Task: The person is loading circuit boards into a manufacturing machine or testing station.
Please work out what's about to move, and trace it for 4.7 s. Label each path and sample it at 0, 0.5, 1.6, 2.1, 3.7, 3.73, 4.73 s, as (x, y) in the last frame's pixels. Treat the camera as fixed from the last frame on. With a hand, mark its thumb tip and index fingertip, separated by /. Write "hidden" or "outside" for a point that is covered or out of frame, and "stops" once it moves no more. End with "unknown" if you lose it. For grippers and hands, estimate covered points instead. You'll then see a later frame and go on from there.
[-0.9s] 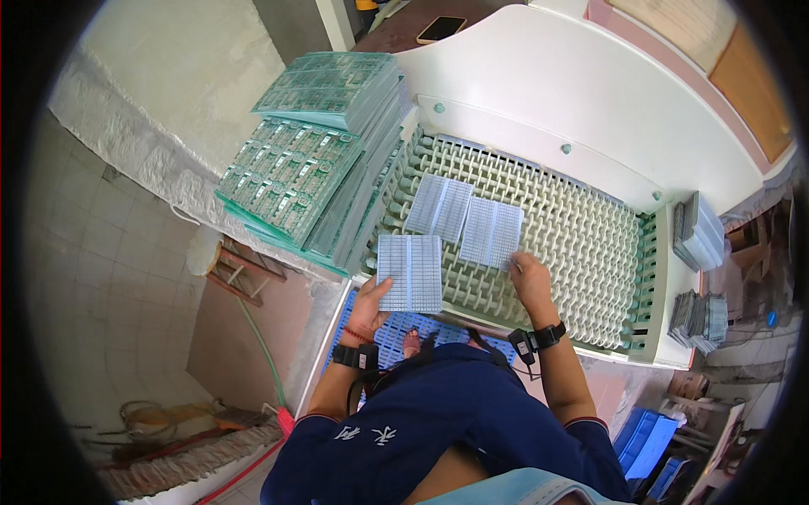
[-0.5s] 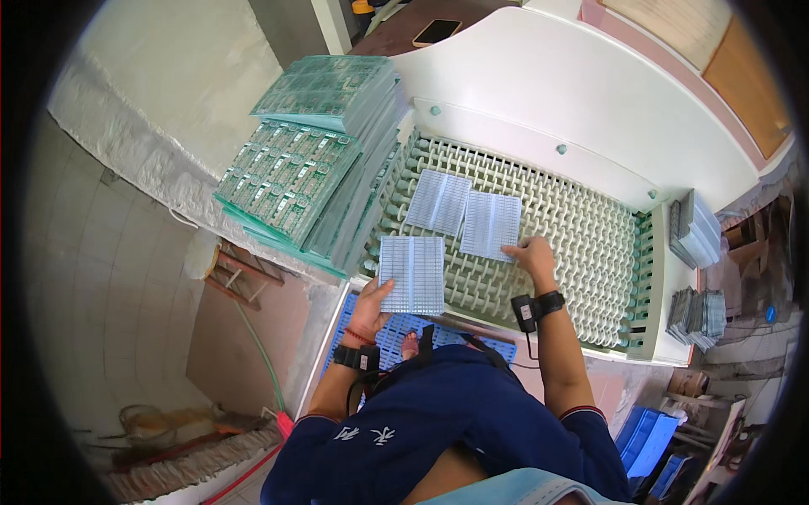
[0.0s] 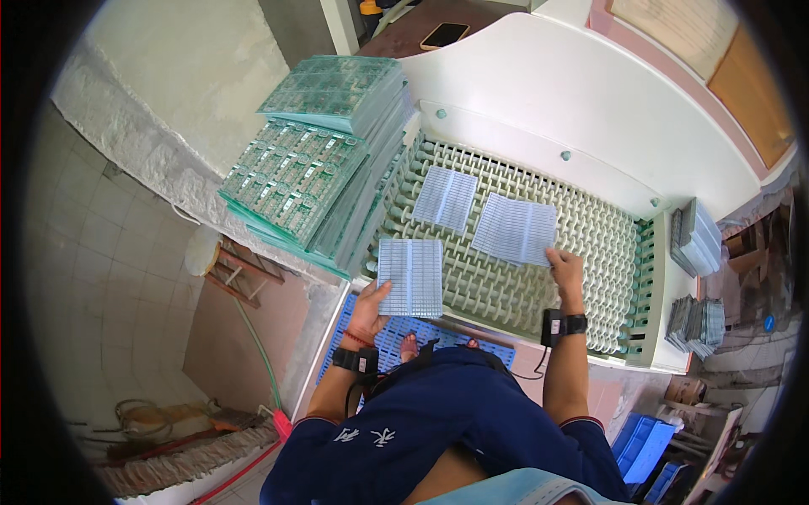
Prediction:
pale blue circuit board: (526, 232) (558, 239) (605, 250) (615, 221) stops
pale blue circuit board: (509, 230) (568, 218) stops
pale blue circuit board: (410, 276) (440, 275) (445, 281) (450, 282) (540, 286) (546, 286) (624, 319)
pale blue circuit board: hidden hidden hidden hidden (433, 252) (434, 251) (452, 212)
pale blue circuit board: hidden hidden hidden hidden (485, 271) (485, 271) (507, 253)
left hand: (387, 282)/(398, 274) (411, 280)/(421, 273) (404, 274)/(423, 273) (421, 280)/(436, 279) (422, 279)/(421, 251) (421, 277)/(420, 250) (490, 301)/(504, 276)
right hand: (548, 252)/(548, 261) (528, 283)/(532, 281) (619, 269)/(622, 272) (485, 302)/(485, 303) (555, 304)/(555, 303) (561, 306)/(561, 305) (630, 344)/(627, 342)

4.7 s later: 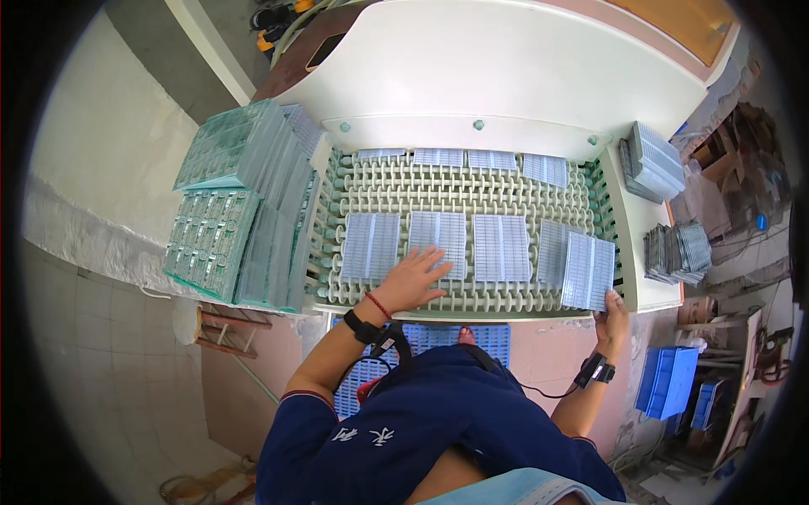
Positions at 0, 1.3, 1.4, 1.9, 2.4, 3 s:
pale blue circuit board: (588, 271) (416, 300) (416, 298) (405, 296) (392, 293) (392, 293)
pale blue circuit board: (437, 244) (412, 219) stops
pale blue circuit board: hidden (382, 282) (370, 285) (370, 283) (349, 269) (349, 269)
left hand: (443, 294)/(449, 266) (370, 301)/(379, 297) (352, 303)/(358, 299) (376, 322)/(374, 293) (360, 230)/(397, 214) (364, 181)/(392, 173)
right hand: (610, 291)/(607, 290) (458, 310)/(458, 310) (459, 311)/(459, 311) (452, 317)/(452, 297) (439, 304)/(439, 293) (400, 313)/(399, 298)

